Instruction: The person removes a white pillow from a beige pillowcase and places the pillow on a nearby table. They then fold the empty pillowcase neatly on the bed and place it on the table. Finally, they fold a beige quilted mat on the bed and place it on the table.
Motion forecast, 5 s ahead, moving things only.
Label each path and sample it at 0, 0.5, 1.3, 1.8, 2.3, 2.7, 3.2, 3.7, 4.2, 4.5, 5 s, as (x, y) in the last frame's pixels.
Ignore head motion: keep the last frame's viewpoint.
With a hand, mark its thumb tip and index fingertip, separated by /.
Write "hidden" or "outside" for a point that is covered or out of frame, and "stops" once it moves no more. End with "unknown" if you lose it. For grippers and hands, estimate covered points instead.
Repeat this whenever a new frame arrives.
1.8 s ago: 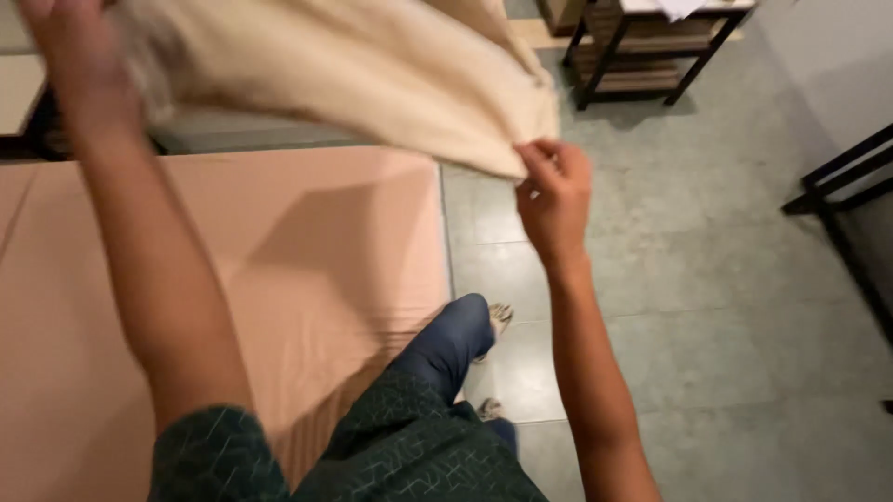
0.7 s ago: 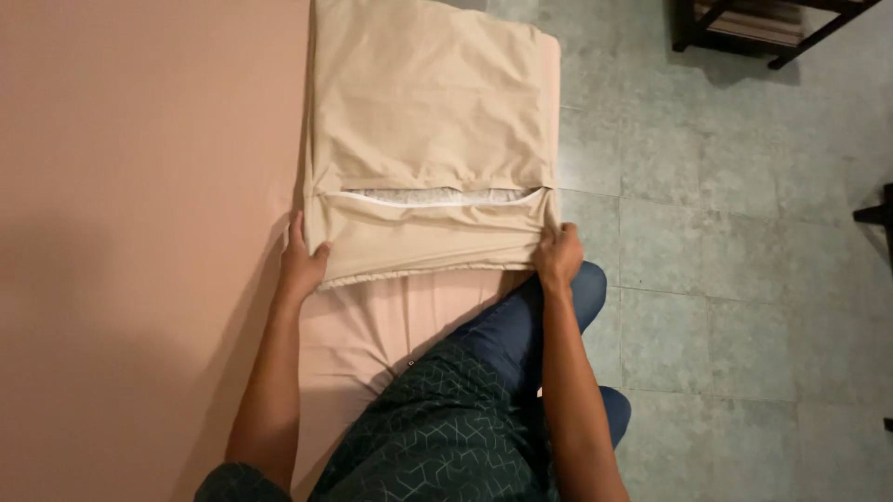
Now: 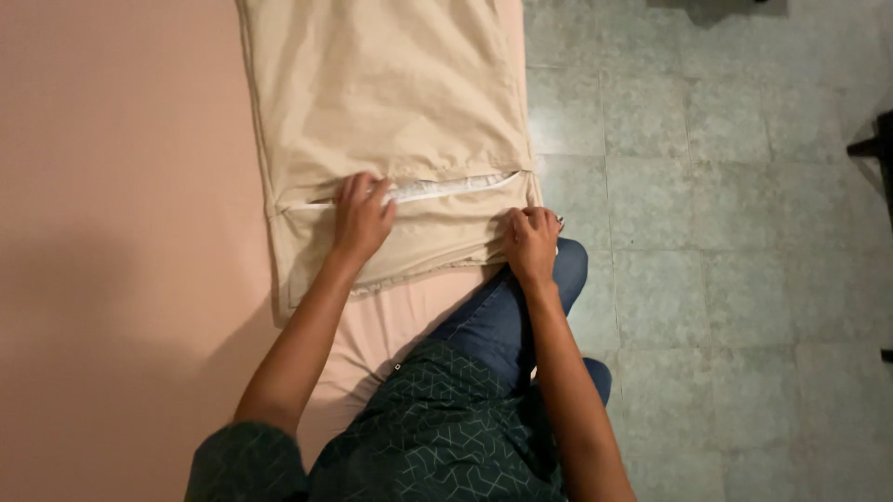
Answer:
beige quilted pillowcase: (393, 128) (393, 131) (387, 147) (383, 142) (379, 134) (381, 129) (383, 129) (389, 131) (385, 129) (390, 129) (393, 128)
left hand: (391, 202)/(389, 183) (420, 182)/(419, 178) (415, 209)/(415, 199) (296, 239)/(297, 227) (335, 237)/(328, 215) (296, 215)/(268, 197) (275, 208)/(275, 205) stops
right hand: (509, 220)/(509, 211) (445, 215)/(443, 199) (425, 225)/(422, 217) (446, 212)/(443, 191) (371, 194)/(372, 188) (378, 179)/(376, 175) (371, 180)/(375, 170) (290, 220)/(286, 211) (283, 215)/(281, 201) (288, 215)/(288, 203) (284, 209)/(289, 207)

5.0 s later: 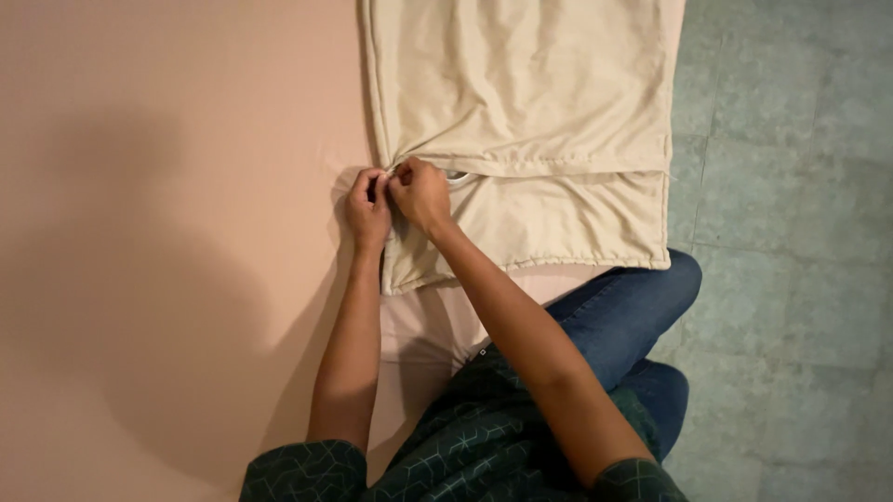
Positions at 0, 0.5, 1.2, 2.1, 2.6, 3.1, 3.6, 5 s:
beige quilted pillowcase: (523, 112) (525, 109) (534, 95) (533, 110) (535, 109) (530, 112) (535, 112) (520, 108)
left hand: (382, 174)/(387, 173) (375, 172)/(379, 172) (413, 177)/(400, 162) (402, 174)/(401, 173) (414, 178)/(407, 176) (397, 167)/(392, 167) (413, 174)/(407, 164) (411, 176)/(406, 174)
right hand: (394, 180)/(398, 177) (409, 171)/(413, 171) (425, 180)/(429, 173) (453, 203)/(458, 194) (445, 191)/(451, 182) (457, 180)/(467, 165) (468, 195)/(473, 180) (438, 185)/(442, 181)

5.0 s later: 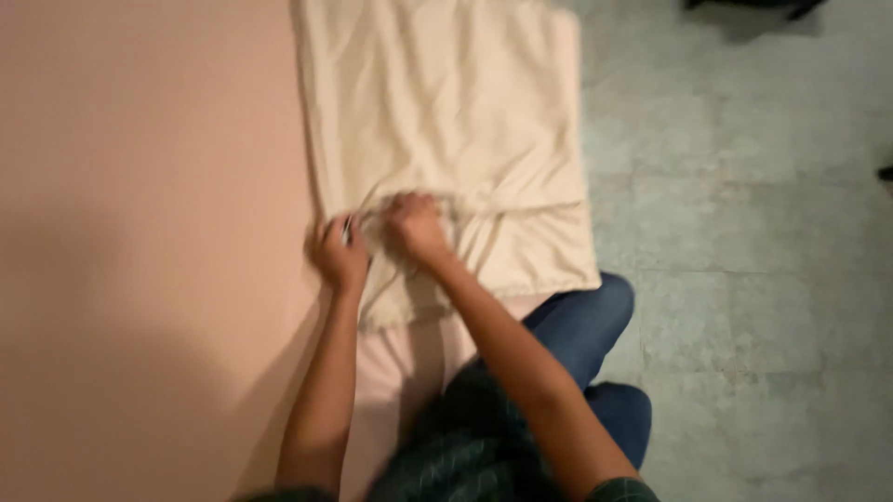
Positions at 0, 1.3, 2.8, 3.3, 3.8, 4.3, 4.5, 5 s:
left hand: (358, 218)/(353, 217) (360, 217)/(356, 219) (361, 227)/(355, 220) (360, 225)/(356, 221) (355, 221)/(352, 222) (353, 220)/(349, 223) (352, 220)/(347, 223) (375, 226)/(368, 208)
right hand: (386, 224)/(389, 220) (381, 226)/(383, 213) (370, 218)/(375, 214) (371, 216)/(380, 210) (404, 218)/(397, 210) (435, 207)/(437, 204) (440, 206)/(443, 201) (431, 233)/(433, 213)

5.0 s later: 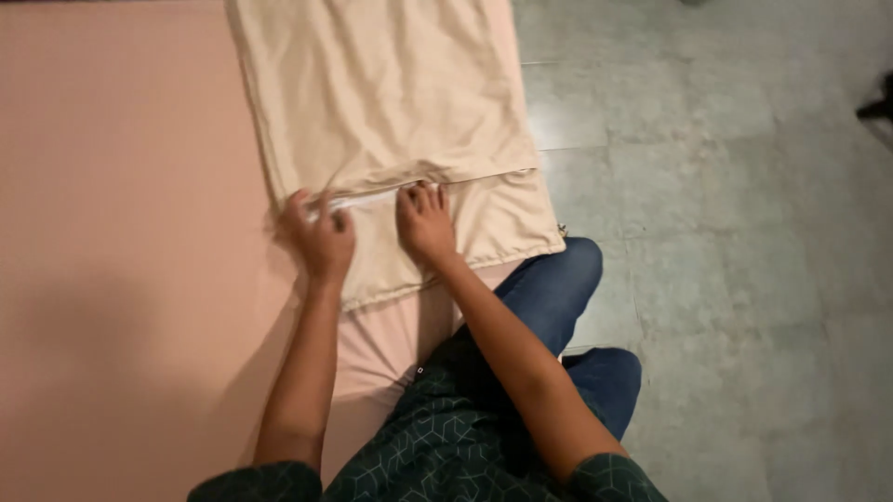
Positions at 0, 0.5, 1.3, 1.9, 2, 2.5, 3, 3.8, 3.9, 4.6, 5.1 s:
beige quilted pillowcase: (395, 128) (397, 146) (386, 147) (389, 147) (391, 147) (390, 148) (388, 144) (382, 145) (381, 149) (395, 258) (396, 338)
left hand: (341, 213)/(331, 195) (384, 204)/(380, 205) (379, 199)/(370, 206) (374, 196)/(367, 200) (370, 196)/(363, 199) (369, 195)/(363, 200) (378, 192)/(370, 197) (288, 259)/(281, 263) (262, 255)/(258, 258) (187, 348)/(201, 339) (119, 430)/(136, 389)
right hand: (400, 214)/(398, 193) (389, 216)/(398, 202) (417, 202)/(421, 199) (460, 191)/(465, 188) (474, 187)/(478, 185) (514, 179)/(522, 183) (521, 185)/(533, 181) (538, 191)/(554, 178) (557, 184)/(570, 170) (659, 281)/(650, 279) (782, 390)/(731, 338)

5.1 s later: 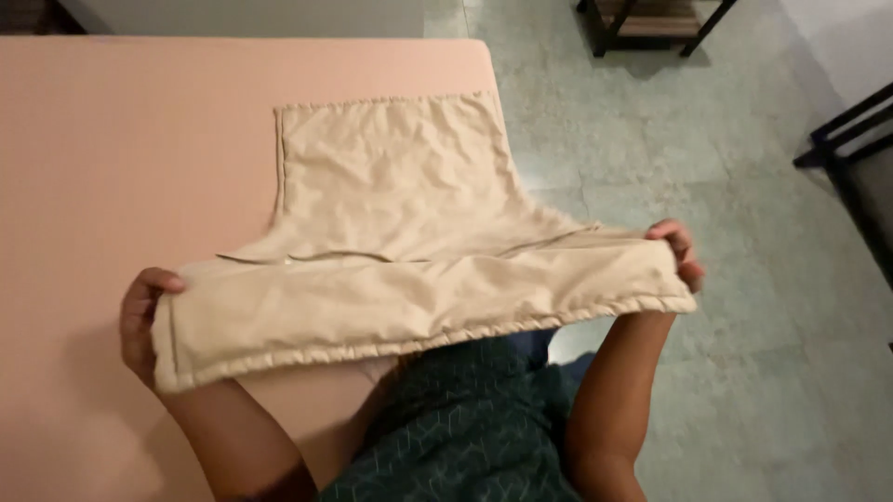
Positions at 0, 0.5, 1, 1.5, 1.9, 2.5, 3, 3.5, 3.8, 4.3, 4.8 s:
beige quilted pillowcase: (400, 230) (387, 217) (393, 215) (386, 216) (391, 207) (391, 216) (390, 216) (396, 215) stops
left hand: (164, 316)/(179, 289) (230, 188)/(227, 216) (285, 187)/(271, 192) (270, 167)/(265, 157) (283, 140)/(275, 130) (282, 146)/(274, 137) (282, 147)/(268, 135) (283, 142)/(260, 137) (277, 136)/(255, 140) (266, 138)/(258, 148) (265, 146)/(255, 136)
right hand: (698, 261)/(657, 228) (551, 154)/(557, 161) (481, 164)/(492, 153) (475, 136)/(484, 134) (468, 123)/(475, 116) (466, 123)/(474, 119) (463, 121)/(469, 117) (393, 136)/(392, 133) (389, 128)/(391, 126) (372, 125)/(379, 127) (367, 162)/(371, 131)

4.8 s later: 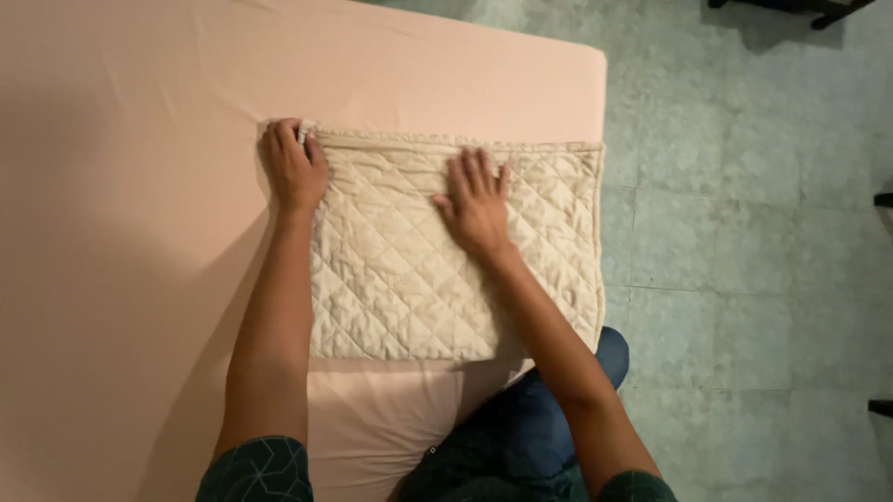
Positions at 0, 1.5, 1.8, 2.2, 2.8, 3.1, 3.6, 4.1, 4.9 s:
beige quilted pillowcase: (455, 247) (447, 211) stops
left hand: (315, 138)/(304, 125) (363, 230)/(336, 199) (409, 269)/(397, 233) (378, 258)/(355, 226) (425, 232)/(413, 196) (424, 233)/(413, 200) (425, 231)/(414, 199) (393, 261)/(375, 230) (309, 263)/(293, 257)
right hand: (438, 195)/(454, 157) (536, 259)/(563, 236) (543, 265)/(570, 244) (556, 265)/(578, 244) (503, 249)/(516, 222) (440, 247)/(457, 216) (556, 258)/(582, 236) (570, 271)/(595, 254) (593, 288)/(601, 277)

